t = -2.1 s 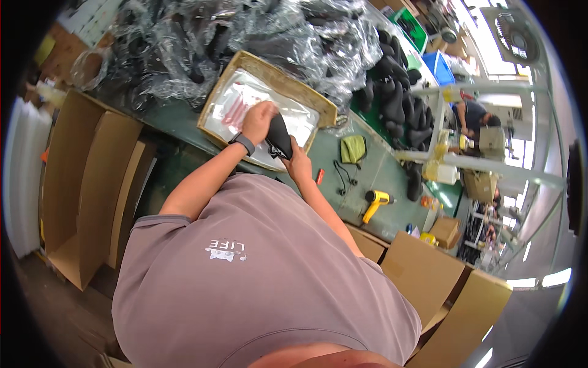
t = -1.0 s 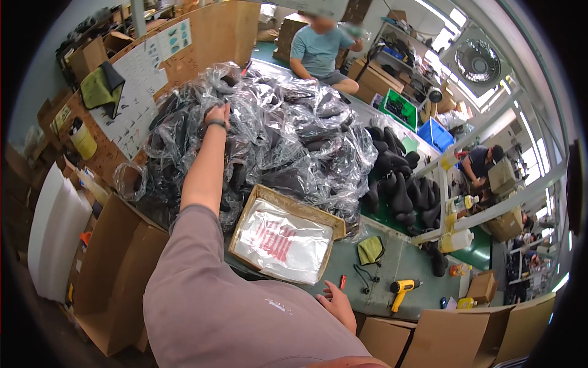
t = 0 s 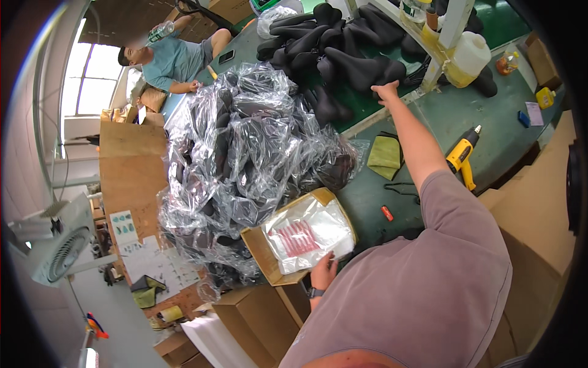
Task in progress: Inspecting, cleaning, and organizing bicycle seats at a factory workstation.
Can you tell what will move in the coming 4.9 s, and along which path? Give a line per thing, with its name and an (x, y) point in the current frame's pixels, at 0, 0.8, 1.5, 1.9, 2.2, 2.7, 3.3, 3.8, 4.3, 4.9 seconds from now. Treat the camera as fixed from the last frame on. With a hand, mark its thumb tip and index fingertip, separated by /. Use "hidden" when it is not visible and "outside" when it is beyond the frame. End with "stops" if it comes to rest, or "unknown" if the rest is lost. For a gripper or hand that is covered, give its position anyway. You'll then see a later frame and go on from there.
black bicycle seat: (358, 70) (391, 166) (279, 298) (293, 294) (289, 292) (301, 290) (315, 282) (354, 252) (293, 254) (247, 283)
clear plastic bag: (306, 235) (306, 235) (306, 235) (306, 235) (306, 235) (306, 235) (306, 235) (303, 235) (278, 258) (258, 291)
left hand: (337, 261)/(332, 252) (347, 234)/(348, 223) (246, 224)/(249, 212) (301, 260)/(289, 238) (287, 264)/(286, 239) (310, 264)/(295, 235) (336, 216)/(332, 219) (339, 220)/(336, 221) (293, 248)/(295, 246) (245, 284)/(248, 279)
right hand: (371, 86)/(398, 81) (416, 201)/(397, 190) (348, 275)/(322, 296) (351, 274)/(332, 292) (346, 270)/(331, 294) (355, 267)/(342, 290) (385, 259)/(356, 281) (383, 245)/(389, 249) (320, 252)/(321, 244) (276, 283)/(275, 274)

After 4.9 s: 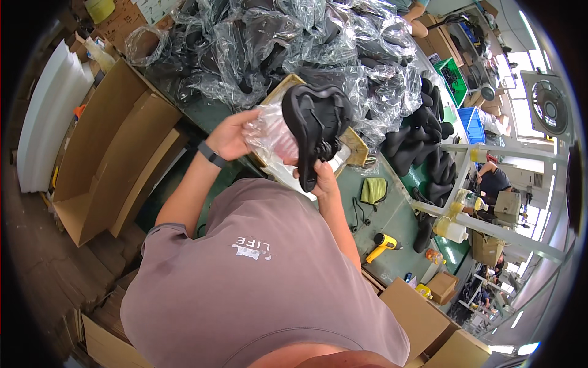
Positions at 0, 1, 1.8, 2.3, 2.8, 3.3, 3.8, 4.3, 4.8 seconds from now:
black bicycle seat: (315, 127) outside hidden hidden hidden hidden hidden hidden hidden
clear plastic bag: (274, 136) outside hidden hidden hidden hidden hidden hidden hidden
black bicycle seat: (394, 143) (394, 143) (390, 140) (387, 168) (387, 204) (398, 180) (374, 207) (350, 233) (349, 213)
left hand: (259, 110)/(271, 111) outside (331, 162)/(333, 158) (325, 160)/(328, 156) (328, 184)/(335, 180) (350, 239)/(369, 236) (359, 140)/(353, 136) (312, 166)/(315, 147) (318, 138)/(317, 138)
right hand: (316, 161)/(299, 147) (315, 156)/(334, 129) (401, 132)/(405, 143) (383, 179)/(387, 184) (374, 195)/(371, 194) (392, 210)/(373, 183) (375, 235)/(345, 209) (332, 242)/(330, 245) (336, 223)/(330, 225)

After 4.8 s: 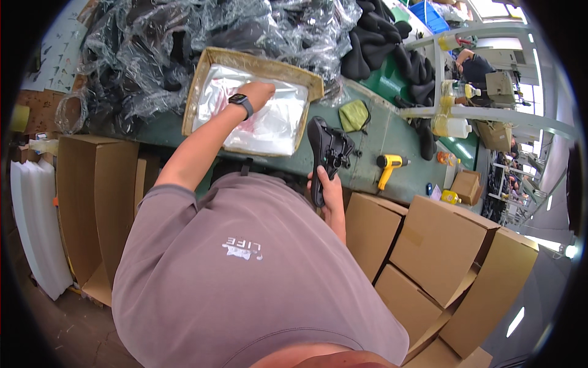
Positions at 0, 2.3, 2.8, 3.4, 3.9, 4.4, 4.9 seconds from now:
clear plastic bag: (250, 106) outside hidden hidden hidden hidden hidden
black bicycle seat: (355, 61) (357, 68) (385, 62) (367, 105) (361, 155) (342, 165) (302, 117)
clear plastic bag: hidden (251, 109) (251, 109) (251, 109) (251, 109) (250, 110) (273, 106)
left hand: (264, 92)/(264, 93) outside (293, 72)/(299, 68) (355, 210)/(378, 188) (313, 80)/(302, 81) (276, 115)/(273, 117) (268, 127)/(272, 122)
right hand: (320, 167)/(317, 172) (351, 47)/(364, 43) (396, 92)/(396, 92) (377, 158)/(353, 140) (358, 188)/(357, 161) (340, 184)/(342, 179) (321, 142)/(310, 137)

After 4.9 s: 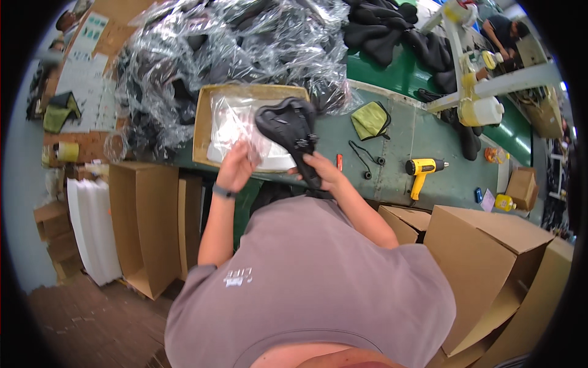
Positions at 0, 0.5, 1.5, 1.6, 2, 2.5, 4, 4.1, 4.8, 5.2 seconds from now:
black bicycle seat: (292, 132) (249, 135) (205, 60) (164, 64) (148, 55) hidden hidden hidden hidden hidden
clear plastic bag: (243, 129) (225, 153) (176, 61) (143, 65) (151, 51) hidden hidden hidden hidden hidden
black bicycle seat: hidden hidden hidden hidden hidden (359, 29) (330, 120) (330, 120) (327, 134) (324, 140)
left hand: (246, 148)/(249, 143) (191, 145)/(198, 142) (189, 110)/(195, 102) (179, 86)/(181, 76) (145, 58)/(142, 57) (284, 151)/(286, 140) (286, 97)/(301, 100) (279, 95)/(296, 99) (243, 122)/(267, 130) (241, 127)/(263, 134)
right hand: (305, 154)/(298, 151) (275, 169)/(265, 147) (218, 97)/(226, 77) (198, 108)/(190, 81) (283, 138)/(284, 119) (351, 65)/(354, 67) (368, 131)/(346, 120) (372, 131)/(352, 118) (356, 116)/(358, 108) (353, 125)/(359, 117)

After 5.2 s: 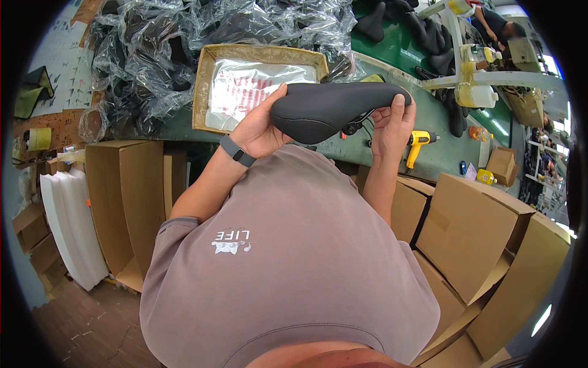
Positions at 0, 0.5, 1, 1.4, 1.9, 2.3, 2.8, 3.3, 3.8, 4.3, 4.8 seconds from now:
black bicycle seat: (329, 109) (317, 104) (334, 130) (344, 141) (335, 137) (344, 97) (272, 88) (285, 89) (318, 92) (300, 91) outside
clear plastic bag: (250, 92) (250, 92) (250, 92) (250, 92) (251, 92) (239, 90) (240, 103) (249, 105) (269, 103) (273, 79) outside
left hand: (282, 84)/(307, 94) (290, 117)/(285, 69) (312, 112)/(326, 85) (294, 107)/(285, 102) (276, 86)/(274, 92) (253, 97)/(252, 88) (261, 121)/(263, 111) (256, 111)/(261, 111) (225, 93)/(230, 93) (268, 130)/(272, 136) (117, 9)/(122, 4)
right hand: (400, 95)/(399, 88) (374, 140)/(395, 114) (367, 153)/(347, 160) (337, 158)/(353, 152) (331, 161)/(349, 143) (345, 124)/(343, 113) (277, 113)/(277, 107) (303, 124)/(295, 110) (323, 127)/(325, 113) (297, 106)/(298, 98) (237, 112)/(239, 78)

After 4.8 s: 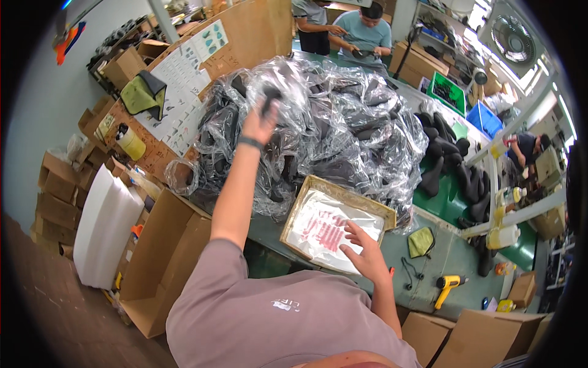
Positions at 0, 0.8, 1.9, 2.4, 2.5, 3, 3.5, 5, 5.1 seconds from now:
black bicycle seat: hidden hidden (435, 214) (424, 239) (424, 239) (424, 239) (424, 239) hidden hidden
black bicycle seat: hidden (424, 121) (424, 121) (424, 121) (424, 121) (421, 122) (429, 172) hidden hidden
black bicycle seat: (432, 178) (432, 178) (432, 178) (432, 178) (432, 178) (432, 178) (430, 199) hidden hidden
left hand: (265, 100)/(269, 99) (360, 270)/(364, 263) (408, 204)/(405, 195) (392, 204)/(387, 204) (392, 205)/(387, 205) (390, 205)/(386, 205) (391, 198)/(387, 199) (393, 195)/(386, 198) (393, 194)/(387, 197)
right hand: (342, 248)/(349, 223) (410, 255)/(418, 247) (443, 221)/(441, 227) (451, 165)/(455, 157) (444, 137)/(447, 130) (426, 126)/(424, 119) (434, 176)/(431, 168) (450, 173)/(455, 177) (450, 176)/(455, 180)

